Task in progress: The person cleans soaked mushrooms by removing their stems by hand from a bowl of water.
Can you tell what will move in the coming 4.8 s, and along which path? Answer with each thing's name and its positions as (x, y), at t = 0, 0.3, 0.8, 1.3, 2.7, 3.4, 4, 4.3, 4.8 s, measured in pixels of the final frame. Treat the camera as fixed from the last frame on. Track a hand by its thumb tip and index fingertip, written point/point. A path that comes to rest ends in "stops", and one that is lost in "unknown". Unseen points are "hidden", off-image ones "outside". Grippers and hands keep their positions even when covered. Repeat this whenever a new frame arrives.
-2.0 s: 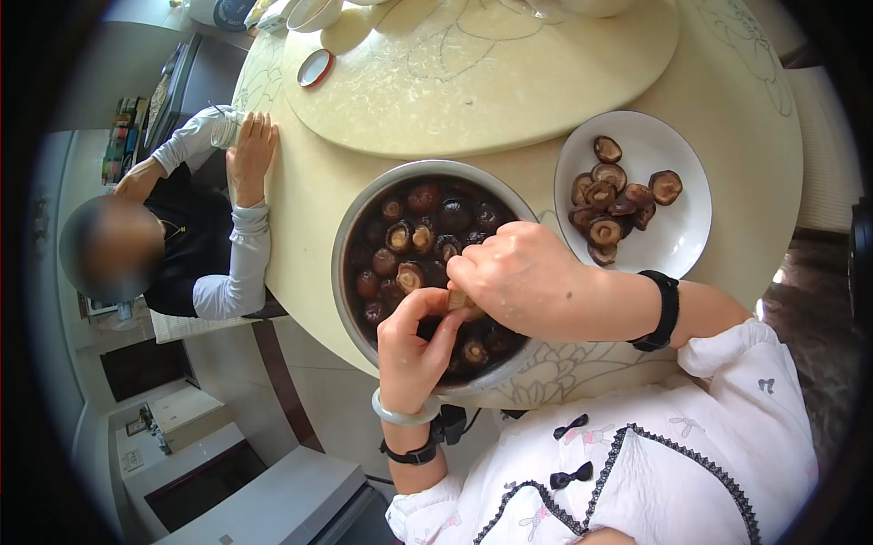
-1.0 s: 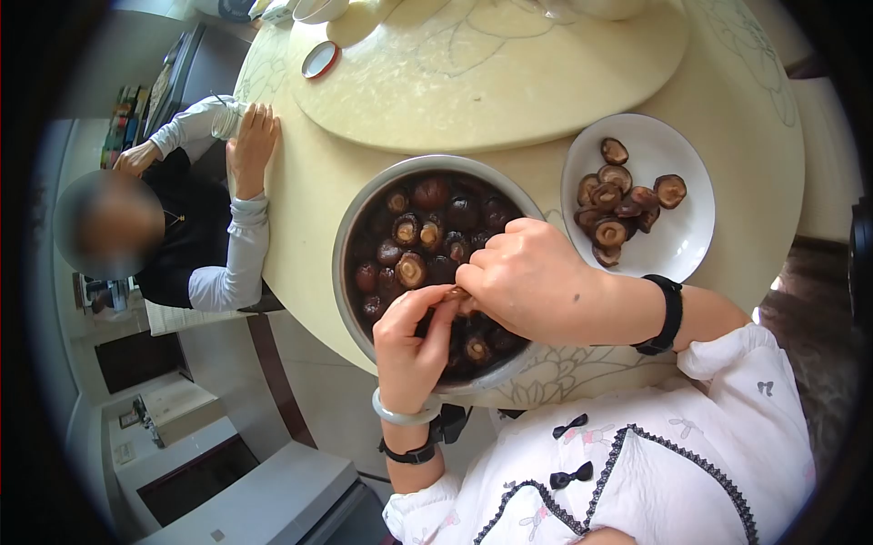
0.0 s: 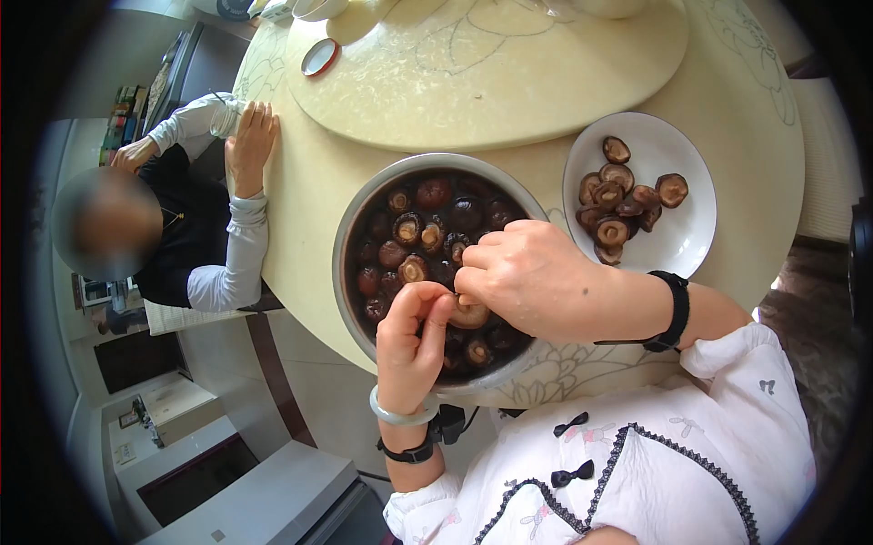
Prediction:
left hand: (448, 301)/(443, 292) (443, 291)/(442, 287) (449, 298)/(444, 291) (458, 305)/(452, 298) (466, 310)/(455, 291) (473, 310)/(471, 301) (483, 319)/(463, 305) (466, 298)/(460, 291) (482, 313)/(465, 296)
right hand: (484, 297)/(485, 288) (487, 292)/(483, 284) (482, 294)/(482, 283) (484, 300)/(489, 291) (482, 293)/(483, 281) (485, 311)/(483, 296) (457, 318)/(480, 294) (479, 332)/(497, 303) (468, 325)/(473, 307)

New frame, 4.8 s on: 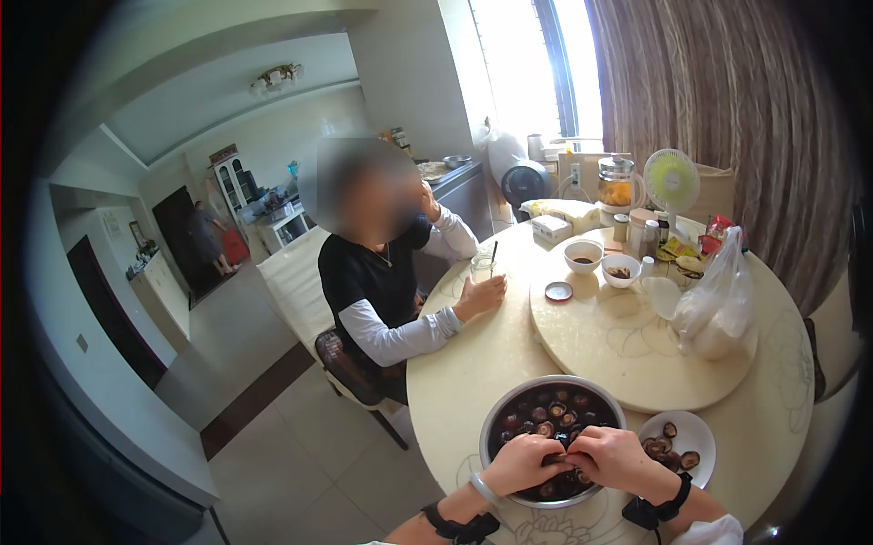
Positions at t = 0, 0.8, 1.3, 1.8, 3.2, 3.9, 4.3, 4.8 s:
large shiitake mushroom with pale gills: (562, 458) (558, 469) (558, 464) (559, 470) (553, 470) (566, 468) (558, 470) (602, 456)
right hand: (566, 461)/(572, 456) (573, 475)/(582, 465) (579, 465)/(584, 458) (592, 463)/(595, 459) (584, 460)/(590, 446) (590, 461)/(599, 457) (586, 459)/(585, 451) (630, 444)/(633, 436)

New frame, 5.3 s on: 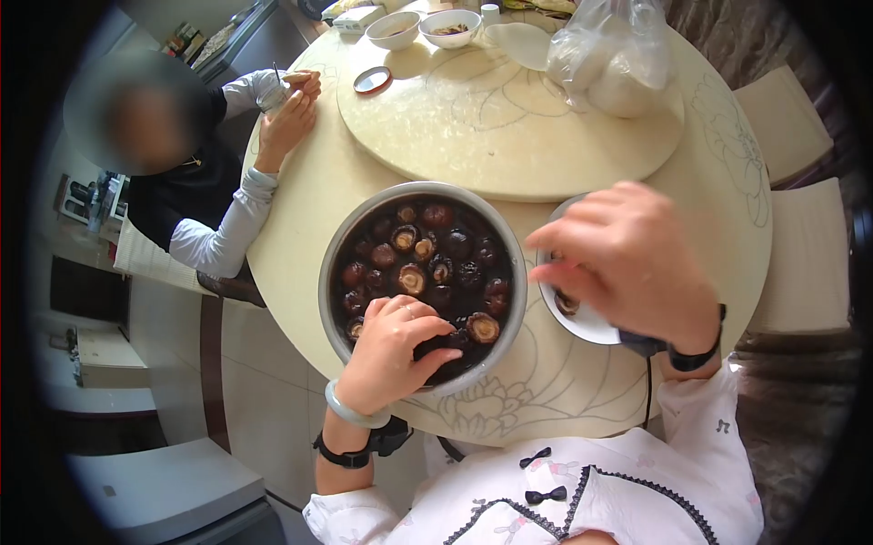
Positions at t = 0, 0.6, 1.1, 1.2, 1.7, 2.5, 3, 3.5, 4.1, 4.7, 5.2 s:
small dark shiitake mushroom: (411, 278) (411, 278) (411, 278) (411, 278) (412, 283) (430, 325) (436, 331) (437, 328) (437, 326) (438, 334) (428, 316)
dark soaked mushroom cap: (452, 338) (427, 337) (431, 343) (429, 344) hidden hidden hidden hidden hidden hidden hidden
left hand: (453, 356)/(448, 326) (417, 340)/(420, 323) (419, 351)/(422, 337) (423, 353)/(430, 338) (409, 313)/(402, 269) (418, 324)/(431, 312) (431, 325)/(428, 317) (440, 337)/(440, 317) (427, 325)/(433, 310) (437, 328)/(436, 320) (423, 319)/(428, 303)
right hand: (542, 276)/(559, 252) (452, 337)/(455, 325) (456, 341)/(455, 334) (460, 338)/(456, 333) (459, 314)/(457, 288) (453, 323)/(465, 316) (457, 327)/(466, 322) (462, 330)/(470, 321) (456, 330)/(466, 323) (474, 333)/(473, 328) (463, 319)/(463, 309)

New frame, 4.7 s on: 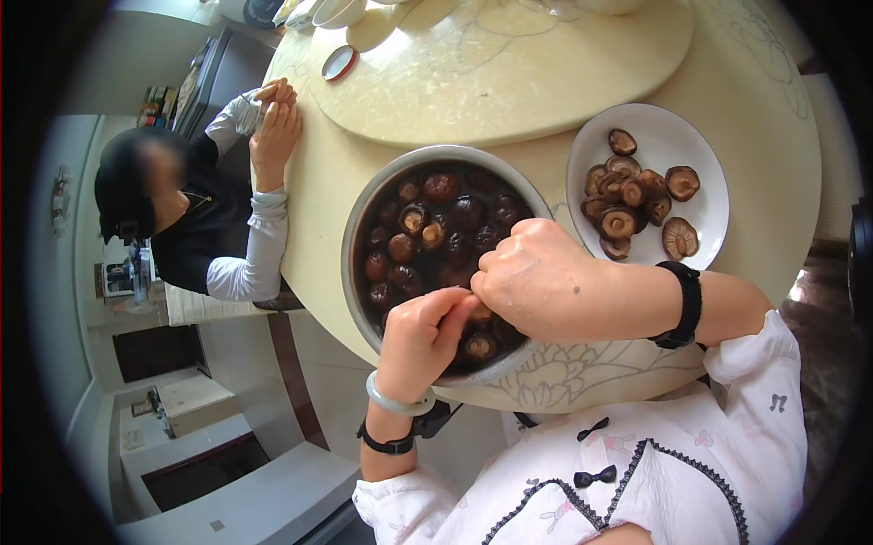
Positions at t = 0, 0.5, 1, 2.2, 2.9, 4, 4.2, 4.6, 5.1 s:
small dark shiitake mushroom: (479, 309) (463, 293) (464, 296) (465, 294) (461, 300) (464, 294) (459, 295) (448, 296) (459, 295)
left hand: (472, 306)/(468, 299) (454, 300)/(455, 281) (455, 302)/(457, 282) (460, 309)/(464, 281) (448, 307)/(458, 276) (448, 308)/(442, 291) (455, 321)/(461, 308) (433, 297)/(434, 278) (436, 299)/(427, 272)
right hand: (515, 302)/(512, 296) (496, 292)/(494, 280) (489, 303)/(495, 287) (490, 298)/(496, 289) (482, 292)/(488, 283) (489, 293)/(480, 283) (507, 301)/(495, 302) (469, 288)/(467, 281) (484, 289)/(492, 283)

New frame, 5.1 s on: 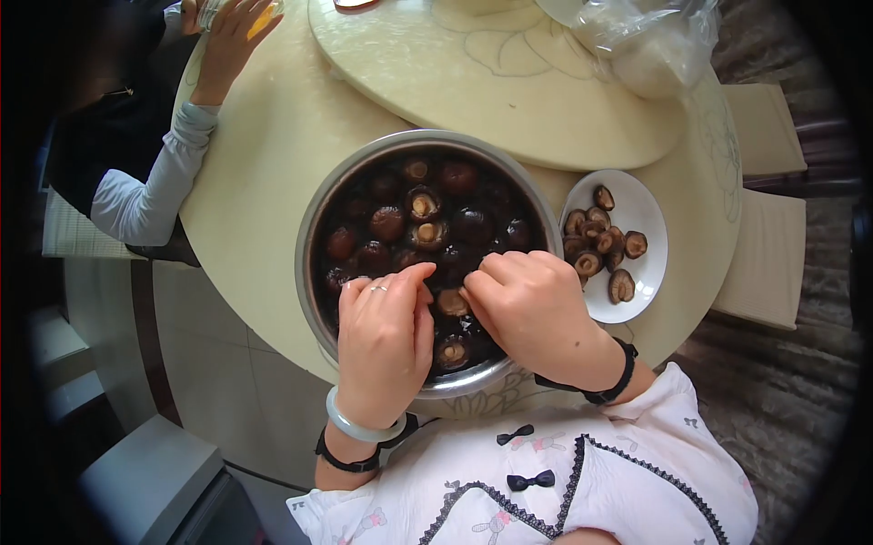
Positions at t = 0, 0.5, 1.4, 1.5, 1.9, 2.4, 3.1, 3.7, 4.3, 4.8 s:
left hand: (425, 301)/(428, 270) (436, 304)/(438, 301) (441, 306)/(445, 300) (438, 307)/(442, 299) (437, 305)/(439, 296) (431, 303)/(433, 290) (432, 299)/(429, 271) (428, 319)/(440, 295) (425, 302)/(427, 280) (426, 316)/(435, 294)
right hand: (474, 298)/(485, 295) (457, 320)/(467, 311) (464, 309)/(463, 292) (466, 304)/(461, 291) (468, 305)/(459, 289) (465, 304)/(466, 295) (466, 294)/(471, 287) (460, 319)/(470, 310) (469, 293)/(462, 281) (471, 306)/(462, 300)

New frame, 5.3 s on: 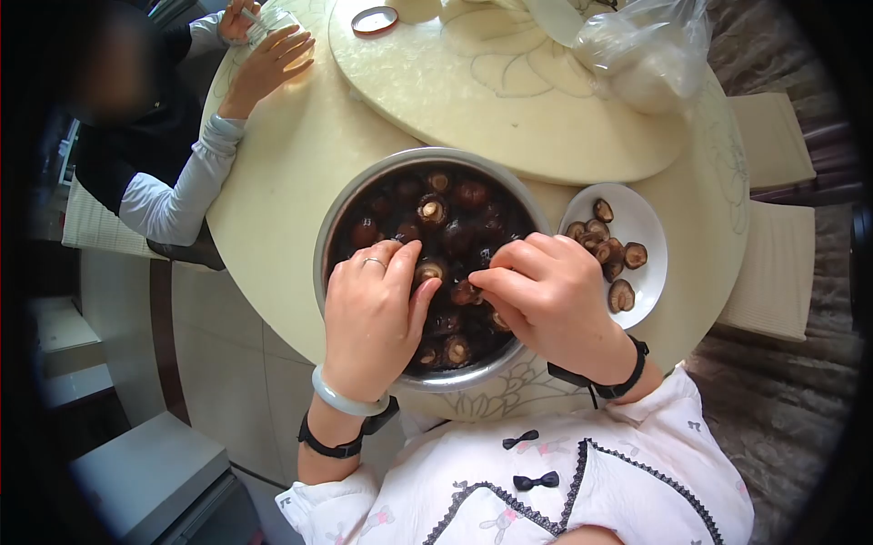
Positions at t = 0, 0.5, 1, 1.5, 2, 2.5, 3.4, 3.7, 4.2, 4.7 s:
small dark shiitake mushroom: (465, 292) (556, 283) (638, 274) stops
brown shiitake mushroom with stem: (430, 272) (437, 288) (443, 281) (443, 288) (448, 292) (447, 293) (453, 272) (458, 271) (450, 288) (449, 287)
left hand: (427, 282)/(416, 247) (423, 298)/(431, 266) (421, 298)/(429, 268) (425, 299)/(427, 282) (428, 292)/(423, 291) (414, 298)/(420, 283) (429, 297)/(430, 251) (442, 299)/(438, 250) (409, 292)/(424, 267) (418, 292)/(424, 267)
right hand: (497, 296)/(483, 284) (597, 258)/(602, 228) (447, 292)/(451, 272) (454, 296)/(457, 289) (450, 295)/(458, 287) (455, 297)/(463, 289) (457, 291)/(452, 268) (454, 288)/(451, 246) (443, 303)/(439, 274) (455, 299)/(451, 276)

